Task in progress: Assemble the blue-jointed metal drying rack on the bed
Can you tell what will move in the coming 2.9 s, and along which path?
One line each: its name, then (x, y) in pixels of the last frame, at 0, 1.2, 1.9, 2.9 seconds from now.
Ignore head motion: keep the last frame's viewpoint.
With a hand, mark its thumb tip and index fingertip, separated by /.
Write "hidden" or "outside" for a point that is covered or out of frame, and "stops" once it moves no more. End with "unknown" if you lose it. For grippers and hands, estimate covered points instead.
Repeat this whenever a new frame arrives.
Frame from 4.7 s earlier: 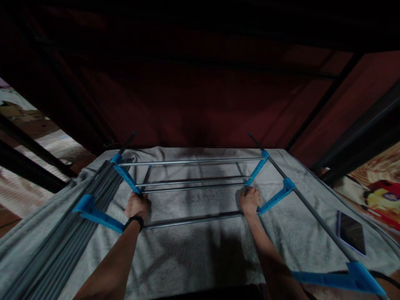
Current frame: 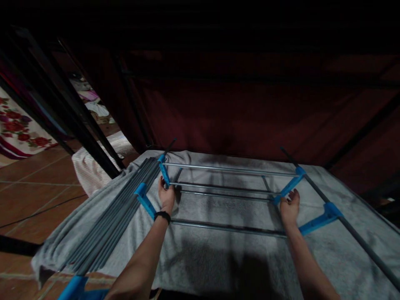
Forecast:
left hand: (171, 186)/(164, 176) (172, 176)/(164, 167) (171, 182)/(171, 183) unknown
right hand: (282, 198)/(293, 189) (286, 188)/(290, 181) (275, 204)/(278, 196) (268, 211)/(273, 202)

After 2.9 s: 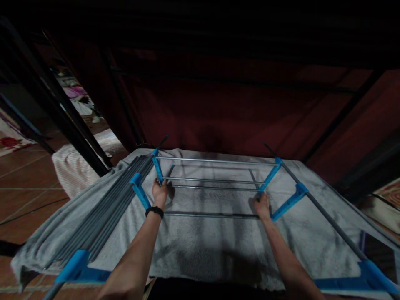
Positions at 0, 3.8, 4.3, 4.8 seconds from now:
gray metal rod: hidden (181, 123) (236, 155) (215, 199)
right hand: (254, 199)/(258, 192) (244, 211)/(240, 208) (244, 211)/(240, 208) (247, 212)/(245, 204)

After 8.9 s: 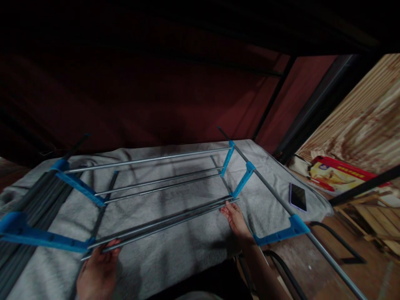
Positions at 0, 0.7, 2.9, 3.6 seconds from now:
gray metal rod: (178, 221) (171, 219) (165, 215) (165, 215)
right hand: (228, 203)/(228, 206) (226, 197)/(227, 197) unknown

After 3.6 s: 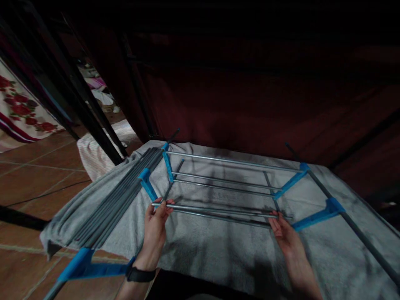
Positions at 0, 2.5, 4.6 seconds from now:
gray metal rod: (216, 210) (224, 211) (229, 205)
left hand: (167, 202)/(162, 200) (169, 207)/(166, 202) (202, 199)/(197, 196)
right hand: (278, 219)/(281, 217) (286, 215)/(289, 217) unknown

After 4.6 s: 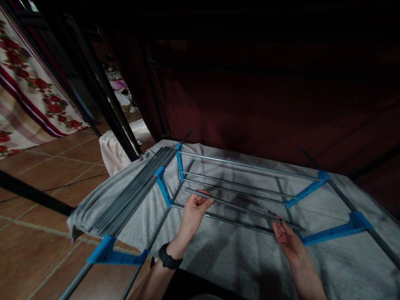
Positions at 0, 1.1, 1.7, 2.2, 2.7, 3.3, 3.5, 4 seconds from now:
gray metal rod: (241, 208) (239, 220) (227, 207) (223, 206) (227, 202) (229, 200) stops
left hand: (214, 199)/(208, 196) (219, 223)/(229, 218) (212, 211)/(213, 209) (211, 211)/(214, 207) (217, 207)/(219, 203) (221, 205)/(221, 200) stops

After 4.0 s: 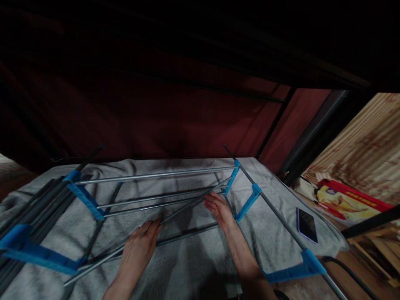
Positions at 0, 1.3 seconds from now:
gray metal rod: (169, 217) (168, 204)
left hand: (159, 228)/(160, 220) (153, 212)/(159, 206)
right hand: (212, 199)/(212, 194) (212, 222)/(210, 219)

